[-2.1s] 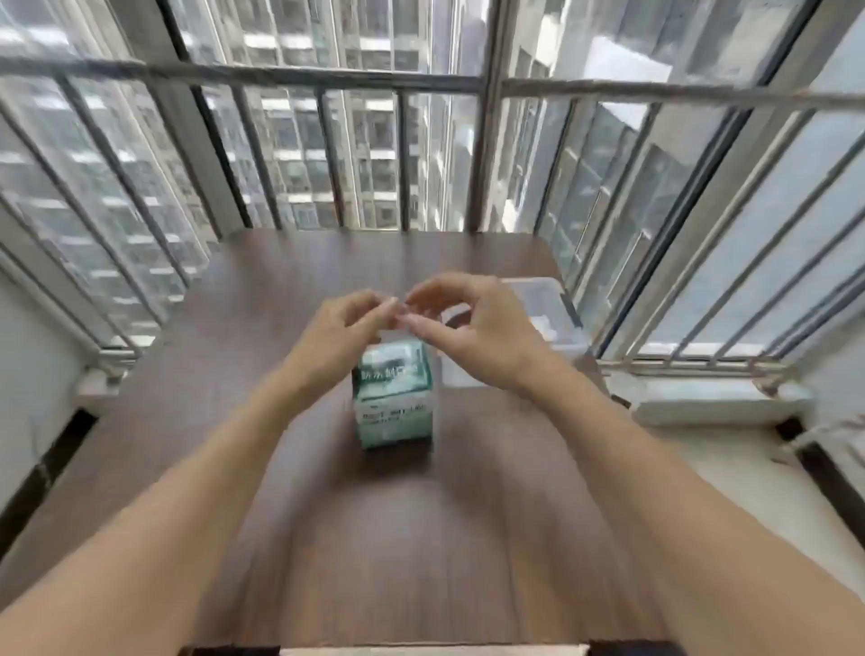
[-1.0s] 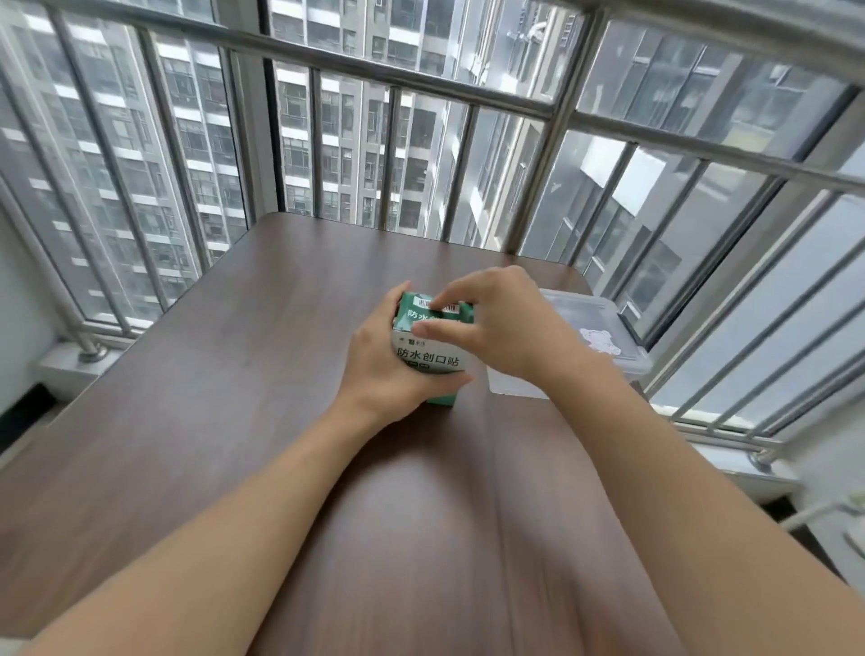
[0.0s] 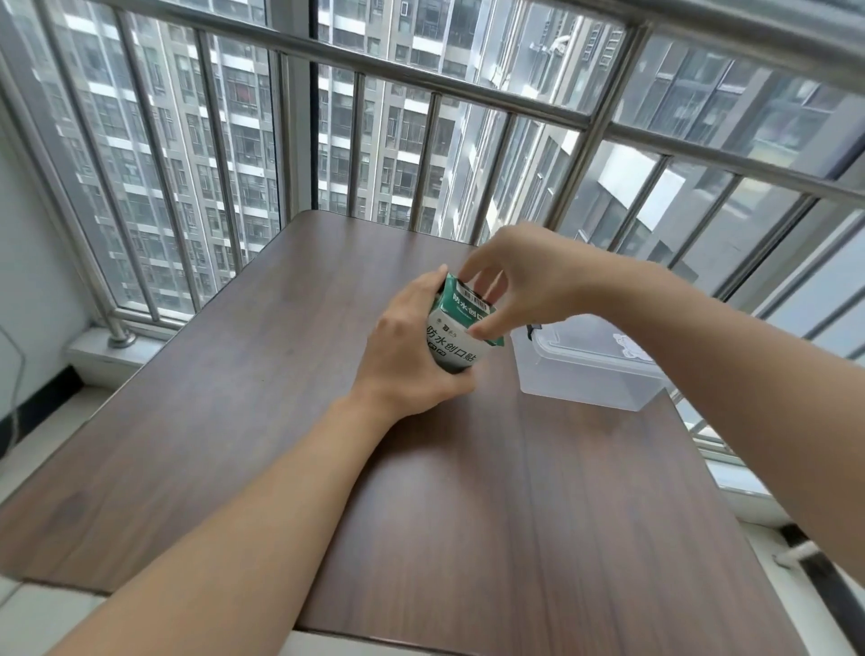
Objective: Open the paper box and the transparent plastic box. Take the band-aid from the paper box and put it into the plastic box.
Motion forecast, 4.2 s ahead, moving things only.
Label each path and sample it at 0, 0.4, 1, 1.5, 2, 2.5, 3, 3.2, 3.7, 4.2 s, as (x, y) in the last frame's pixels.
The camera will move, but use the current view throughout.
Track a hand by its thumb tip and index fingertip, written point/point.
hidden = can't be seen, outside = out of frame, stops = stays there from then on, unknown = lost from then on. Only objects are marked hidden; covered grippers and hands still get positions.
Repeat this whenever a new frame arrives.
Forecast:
green and white paper box: (457, 333) (451, 329) (440, 325) (440, 325) (440, 325) (440, 325) (440, 325) (440, 325) (431, 326) (447, 332)
transparent plastic box: (588, 368) (588, 368) (587, 366) (549, 387) (539, 386) (549, 398) stops
transparent plastic lid: (592, 338) (592, 338) (594, 331) (568, 351) (562, 349) (575, 335) (571, 278) (581, 325) stops
left hand: (474, 366)/(444, 269) (470, 363)/(441, 269) (465, 304)/(424, 254) (538, 385)/(529, 356) (527, 364)/(502, 349) (466, 353)/(470, 364) (477, 335)/(373, 251) (470, 358)/(399, 260) (464, 345)/(416, 271) (407, 285)/(426, 289)
right hand: (465, 335)/(456, 284) (488, 284)/(501, 285) (553, 314)/(573, 291) (640, 342)/(631, 349) (564, 425)/(567, 307) (587, 411)/(559, 311) (546, 304)/(573, 274) (551, 275)/(555, 302) (443, 291)/(443, 290) (432, 271)/(441, 273)

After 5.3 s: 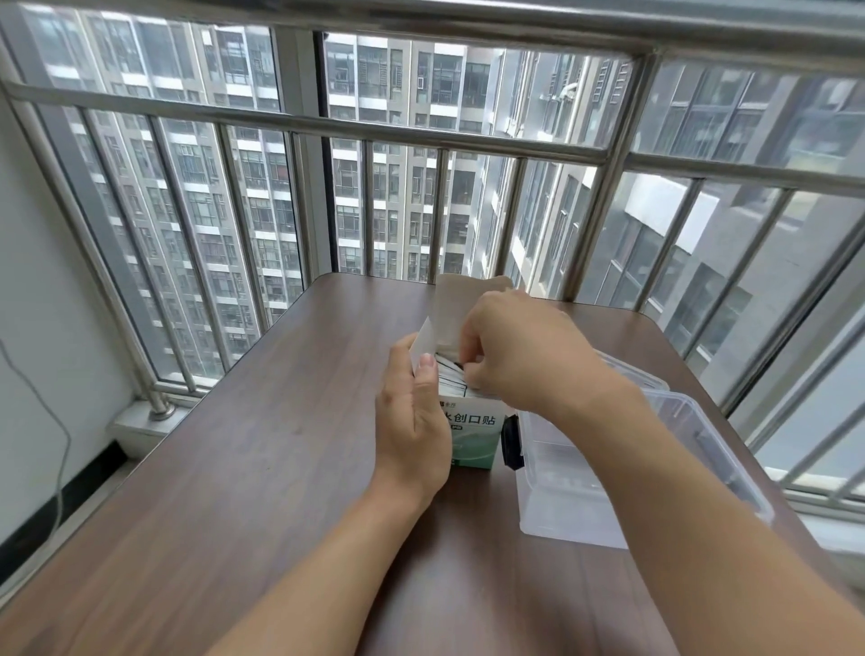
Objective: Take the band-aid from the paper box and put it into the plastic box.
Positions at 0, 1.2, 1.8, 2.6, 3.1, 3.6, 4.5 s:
green and white paper box: (468, 417) hidden (429, 397) (429, 397) (429, 397) (429, 397) (457, 404)
bunch of wrapped band-aids: hidden (524, 332) (570, 357) (592, 333) (553, 493) stops
left hand: (421, 349)/(441, 347) (582, 349)/(495, 249) (573, 372)/(563, 340) (605, 369)/(545, 305) (557, 359)/(563, 327) (552, 348)/(554, 320) (420, 330)/(452, 337)
right hand: (481, 363)/(481, 369) (527, 300)/(525, 317) (558, 324)/(553, 339) (586, 316)/(582, 323) (545, 464)/(548, 459) (540, 462)/(553, 448) (468, 336)/(458, 342)

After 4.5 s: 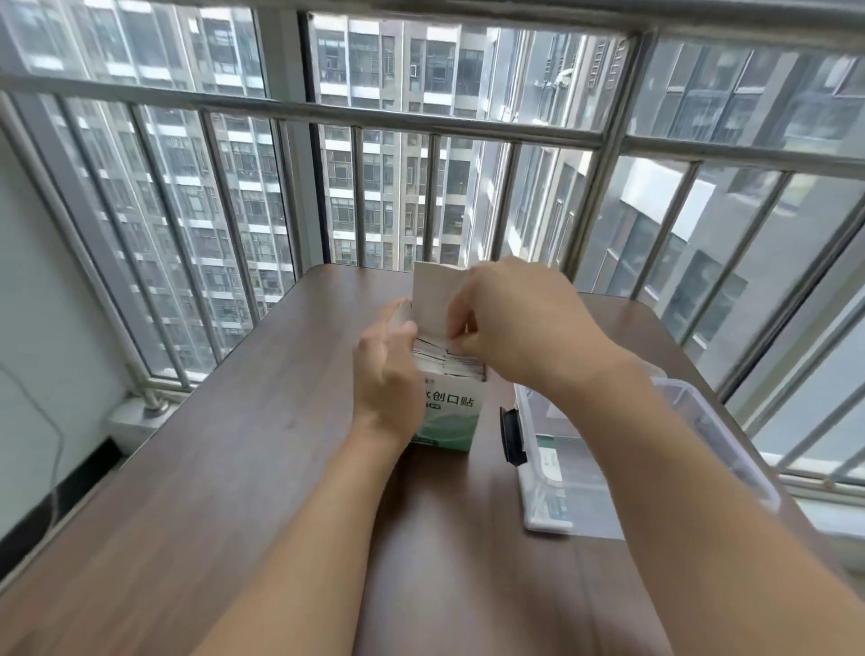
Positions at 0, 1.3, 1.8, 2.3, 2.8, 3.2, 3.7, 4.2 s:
green and white paper box: (449, 396) (458, 394) (456, 394) (457, 392) (457, 390) (455, 388) (417, 371) (417, 371)
bunch of wrapped band-aids: hidden hidden hidden hidden (463, 333) (472, 305) (486, 316) (478, 311)
left hand: (410, 321)/(443, 327) (415, 314)/(438, 307) (415, 313)/(433, 312) (418, 311)/(435, 310) (414, 307)/(430, 314) (417, 301)/(404, 274) (513, 347)/(462, 307) (494, 323)/(455, 318)
right hand: (460, 326)/(450, 333) (457, 347)/(457, 354) (470, 341)/(474, 356) (465, 340)/(462, 355) (463, 316)/(473, 330) (502, 276)/(504, 288) (506, 277)/(514, 290) (474, 280)/(482, 290)

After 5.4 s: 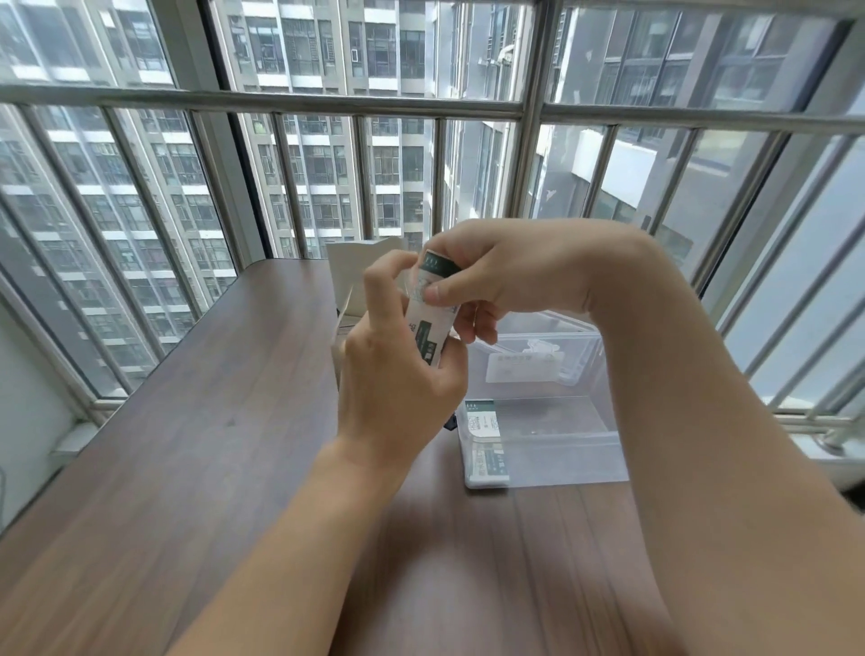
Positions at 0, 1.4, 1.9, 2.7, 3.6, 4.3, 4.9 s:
green and white paper box: (346, 345) (346, 345) (346, 345) (380, 367) stops
bunch of wrapped band-aids: (431, 308) (482, 428) (482, 442) stops
left hand: (455, 327)/(414, 263) (441, 300)/(434, 297) (431, 294)/(426, 293) (351, 334)/(369, 298) (355, 328)/(360, 287) (349, 326)/(368, 314) (349, 322)/(367, 310)
right hand: (422, 294)/(428, 309) (482, 415)/(480, 416) (474, 416)/(468, 373) (377, 308)/(355, 319) (367, 297)/(374, 298) (372, 313)/(367, 312) (367, 326)/(377, 323)

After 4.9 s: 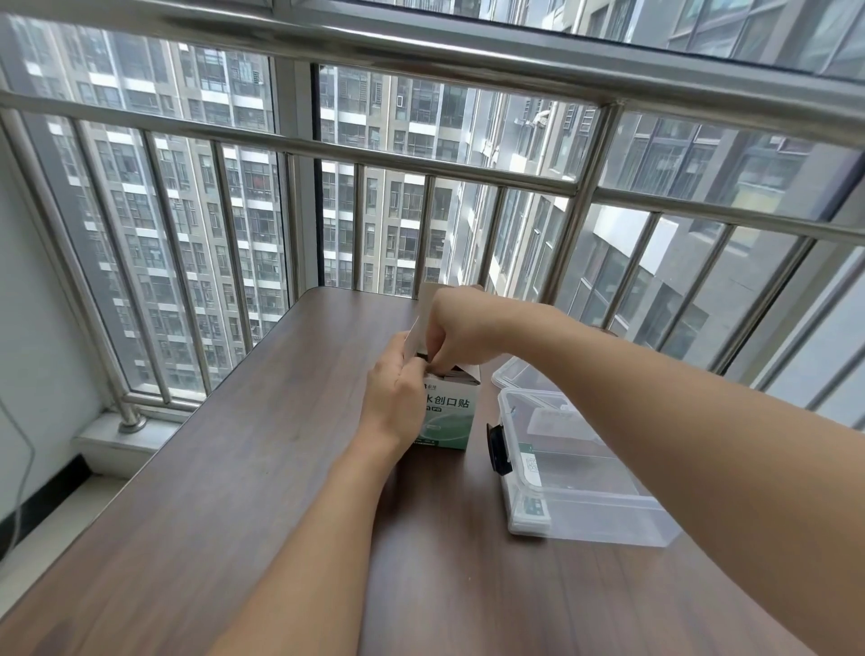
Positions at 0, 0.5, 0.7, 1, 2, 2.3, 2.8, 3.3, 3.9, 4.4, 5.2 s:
green and white paper box: (446, 402) (446, 400) (446, 401) (447, 400) (436, 353) stops
bunch of wrapped band-aids: hidden hidden hidden hidden (478, 277) (510, 347) (530, 361) (556, 371) (575, 402) (530, 468) (527, 478)
left hand: (417, 359)/(436, 351) (419, 360)/(435, 359) (415, 362)/(435, 358) (419, 363)/(434, 356) (423, 328)/(402, 299) (526, 346)/(502, 308) (562, 377)/(518, 331) (557, 388)/(527, 358) (513, 350)/(511, 356) (507, 354)/(503, 374) (412, 356)/(375, 310)
right hand: (431, 365)/(439, 364) (433, 362)/(435, 359) (432, 361)/(436, 357) (443, 352)/(445, 354) (513, 257)/(510, 261) (529, 327)/(520, 332) (538, 348)/(518, 345) (561, 363)/(537, 361) (586, 387)/(566, 384) (530, 449)/(512, 435) (516, 370)/(516, 358)

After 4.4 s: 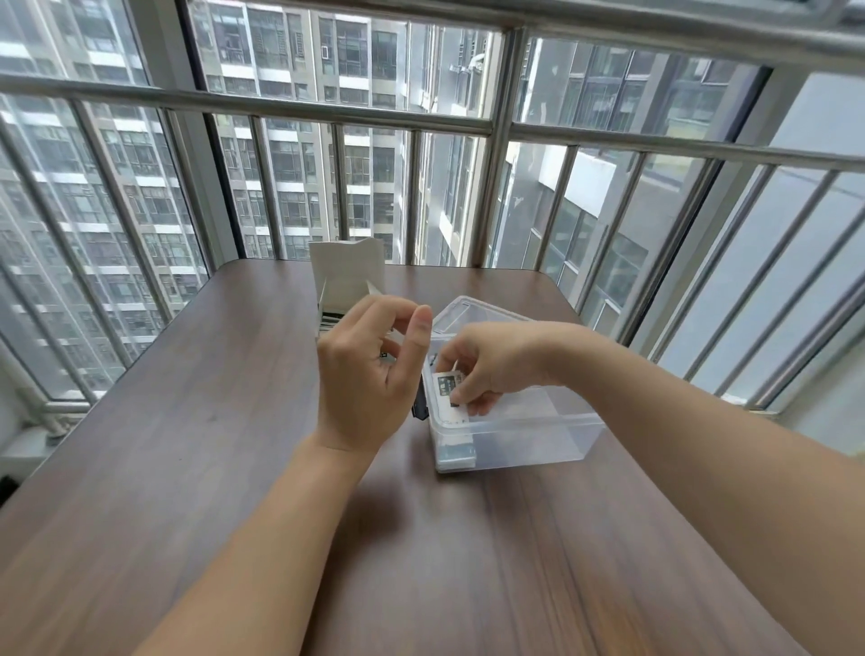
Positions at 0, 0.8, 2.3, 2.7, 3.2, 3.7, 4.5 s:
green and white paper box: (338, 311) (338, 311) (362, 355) (354, 353) (355, 352) (349, 341) (349, 341)
bunch of wrapped band-aids: hidden hidden hidden (359, 299) (352, 290) (404, 237) (444, 331)
left hand: (410, 302)/(413, 324) (313, 317)/(268, 272) (330, 320)/(337, 296) (326, 321)/(328, 297) (336, 312)/(319, 290) (324, 290)/(303, 258) (439, 289)/(496, 320)
right hand: (457, 395)/(440, 385) (427, 318)/(429, 306) (362, 310)/(352, 316) (348, 277)/(354, 274) (347, 252)/(360, 259) (431, 201)/(434, 217) (469, 306)/(460, 276)

